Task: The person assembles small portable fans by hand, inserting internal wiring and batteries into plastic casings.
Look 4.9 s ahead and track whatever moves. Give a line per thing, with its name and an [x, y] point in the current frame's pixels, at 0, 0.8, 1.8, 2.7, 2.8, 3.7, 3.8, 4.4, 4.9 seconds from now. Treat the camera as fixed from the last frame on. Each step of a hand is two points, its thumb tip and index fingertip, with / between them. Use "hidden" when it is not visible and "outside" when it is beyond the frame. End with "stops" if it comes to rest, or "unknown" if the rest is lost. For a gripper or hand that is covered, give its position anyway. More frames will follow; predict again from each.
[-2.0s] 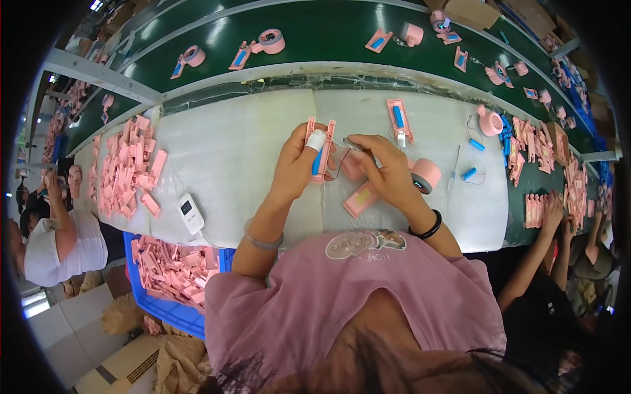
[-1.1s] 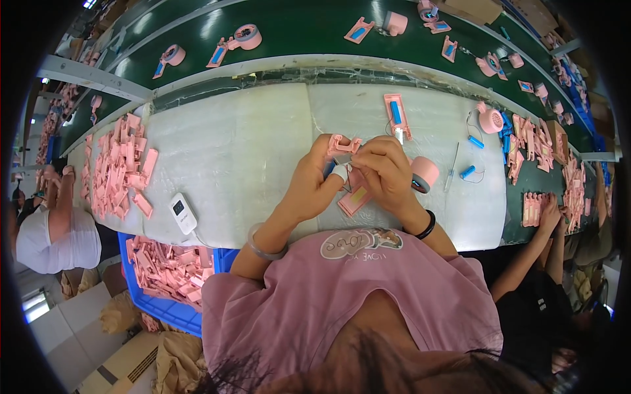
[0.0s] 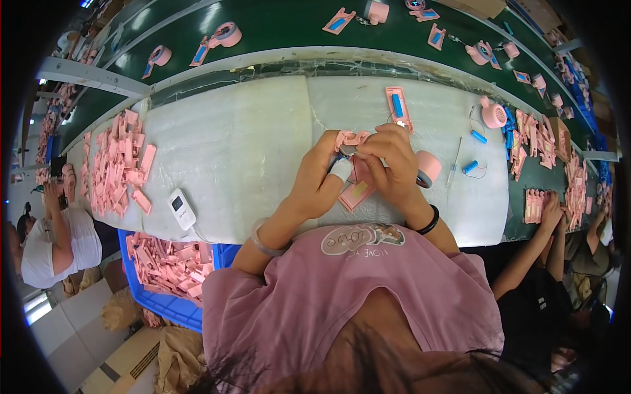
pink fan with wired battery handle: [348, 146] [350, 143] [317, 144] [234, 42] [229, 38] [240, 26] [242, 27] [235, 15] [209, 35]
pink fan with wired battery handle: [339, 22] [339, 22] [339, 22] [339, 22] [339, 22] [259, 18] [260, 20] [238, 5] [303, 67]
left hand: [341, 165]/[353, 141] [345, 155]/[347, 144] [302, 126]/[312, 129] [232, 38]/[238, 42] [228, 36]/[230, 41] [245, 37]/[246, 31] [246, 39]/[247, 33] [265, 24]/[253, 10] [334, 102]/[331, 86]
right hand: [363, 152]/[363, 146] [359, 159]/[360, 152] [350, 141]/[365, 97] [253, 36]/[268, 14] [254, 27]/[267, 13] [315, 29]/[312, 26] [317, 29]/[314, 27] [314, 21]/[306, 13] [339, 98]/[337, 74]

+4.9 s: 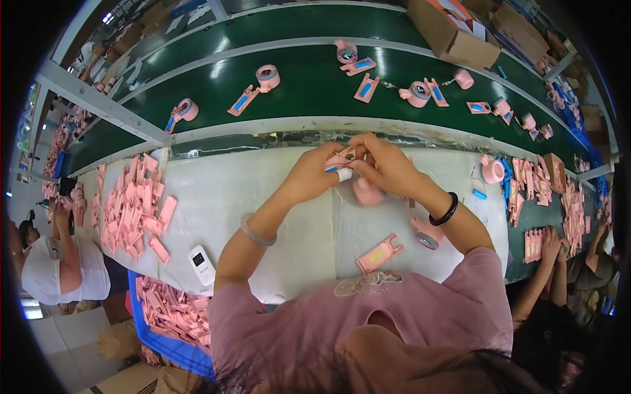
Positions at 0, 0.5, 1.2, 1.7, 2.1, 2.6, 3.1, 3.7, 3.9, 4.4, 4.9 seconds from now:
pink fan with wired battery handle: [340, 162] [358, 183] [363, 186] [361, 189] [360, 187] [358, 185] [356, 188] [355, 194] [349, 200] [334, 218] [313, 206]
left hand: [350, 173]/[347, 156] [350, 184]/[349, 151] [352, 194]/[363, 169] [350, 212]/[366, 179] [355, 210]/[365, 181] [357, 204]/[366, 180] [363, 199]/[368, 182] [354, 192]/[359, 180] [351, 194]/[355, 183] [324, 179]/[327, 174] [311, 172]/[312, 172]
right hand: [355, 169]/[353, 145] [361, 196]/[355, 182] [380, 193]/[379, 184] [370, 205]/[373, 197] [370, 202]/[372, 196] [369, 196]/[370, 191] [371, 197]/[371, 193] [377, 183]/[378, 162] [371, 186]/[365, 166] [363, 188]/[374, 141] [344, 181]/[352, 134]

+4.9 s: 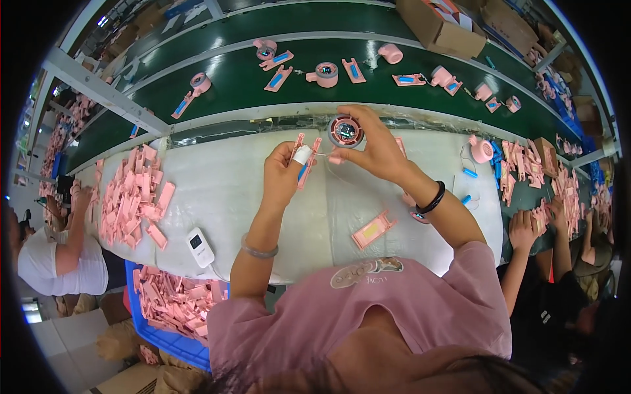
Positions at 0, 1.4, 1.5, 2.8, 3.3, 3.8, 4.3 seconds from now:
pink fan with wired battery handle: [307, 161] [228, 79] stops
pink fan with wired battery handle: [277, 60] [242, 71] [231, 80] [408, 124] [437, 146] [399, 153] [402, 128]
pink fan with wired battery handle: [279, 78] [255, 89] [248, 97] hidden hidden [377, 133] [377, 133]
left hand: [305, 149]/[306, 149] [229, 58]/[220, 51] [235, 57]/[224, 50] [362, 148]/[374, 130] [370, 158]/[364, 129] [324, 176]/[325, 167] [353, 139]/[346, 136]
right hand: [337, 154]/[342, 109] [274, 97]/[273, 91] [277, 102]/[277, 98] [388, 109]/[346, 136] [416, 131]/[391, 139] [427, 139]/[410, 149] [375, 196]/[359, 206]

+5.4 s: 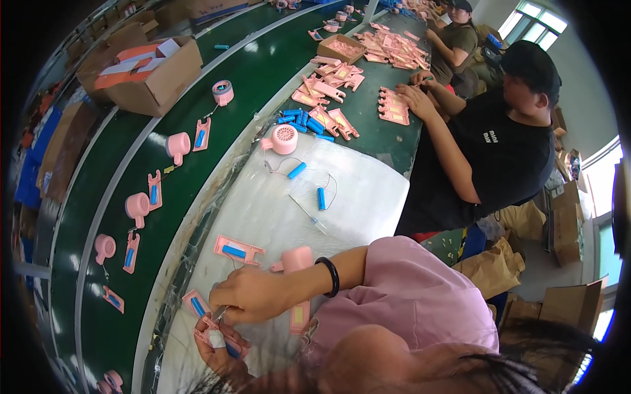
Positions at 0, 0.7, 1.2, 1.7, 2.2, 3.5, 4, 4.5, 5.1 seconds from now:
pink fan with wired battery handle: [223, 338] [224, 333] [221, 319] [227, 315] [226, 315] [230, 315] [231, 313] [228, 302] [224, 301]
left hand: [207, 327]/[206, 316] [215, 325]/[205, 318] [239, 322]/[215, 299] [244, 319]/[225, 296] [243, 318]/[225, 298] [221, 313]/[226, 295] [221, 313]/[221, 296] [246, 308]/[229, 290] [232, 300]/[228, 289]
right hand: [230, 314]/[222, 310] [248, 325]/[226, 319] [248, 303]/[238, 304] [247, 304]/[239, 306] [245, 303]/[237, 306] [239, 312]/[235, 310] [237, 309]/[235, 307] [245, 302]/[235, 304] [240, 295]/[231, 296]

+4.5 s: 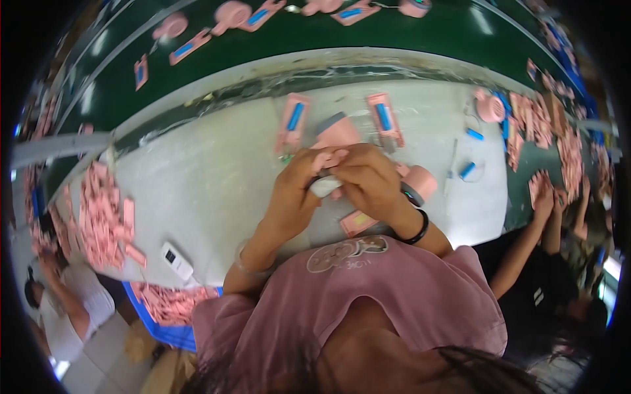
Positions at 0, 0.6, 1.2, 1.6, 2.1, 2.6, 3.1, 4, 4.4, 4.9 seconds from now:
pink fan with wired battery handle: [329, 163] [333, 158] [296, 162] [301, 130] [339, 46] [377, 26] [376, 28] [345, 26] stops
pink fan with wired battery handle: [355, 13] [355, 13] [355, 13] [355, 13] [355, 13] [355, 13] [355, 13] [273, 38] [291, 73] [319, 73]
left hand: [327, 183]/[337, 152] [332, 165]/[337, 151] [301, 177]/[304, 151] [298, 119]/[299, 108] [358, 27]/[353, 30] [391, 15]/[380, 19] [382, 17]/[375, 19] [295, 19]/[298, 12] [330, 58]/[333, 29] [327, 79]/[321, 58]
right hand: [337, 179]/[336, 172] [341, 169]/[340, 161] [346, 168]/[337, 128] [355, 126]/[367, 79] [394, 45]/[408, 34] [410, 25]/[431, 21] [414, 41]/[434, 22] [346, 60]/[347, 33] [347, 59]/[343, 48] [367, 92]/[356, 80]

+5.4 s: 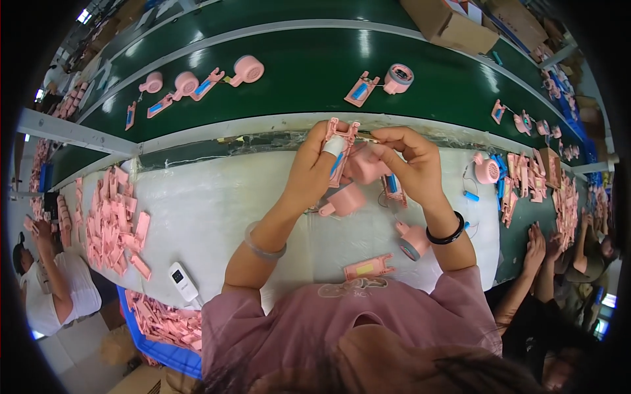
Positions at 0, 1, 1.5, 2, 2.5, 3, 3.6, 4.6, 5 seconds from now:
pink fan with wired battery handle: [338, 151] [357, 157] [362, 156] [362, 155] [350, 161] [329, 148] [368, 87] [357, 96] [357, 96]
left hand: [334, 142]/[347, 129] [351, 179]/[364, 148] [368, 171]/[371, 149] [362, 171]/[365, 152] [345, 153]/[353, 148] [335, 141]/[333, 139] [374, 89]/[366, 93] [167, 100]/[157, 92] [155, 99]/[146, 92]
right hand: [376, 150]/[376, 137] [376, 173]/[373, 164] [372, 170]/[374, 162] [378, 166]/[375, 161] [367, 167]/[373, 138] [368, 149]/[381, 117] [387, 96]/[407, 66] [425, 185]/[422, 158] [418, 184]/[417, 166]

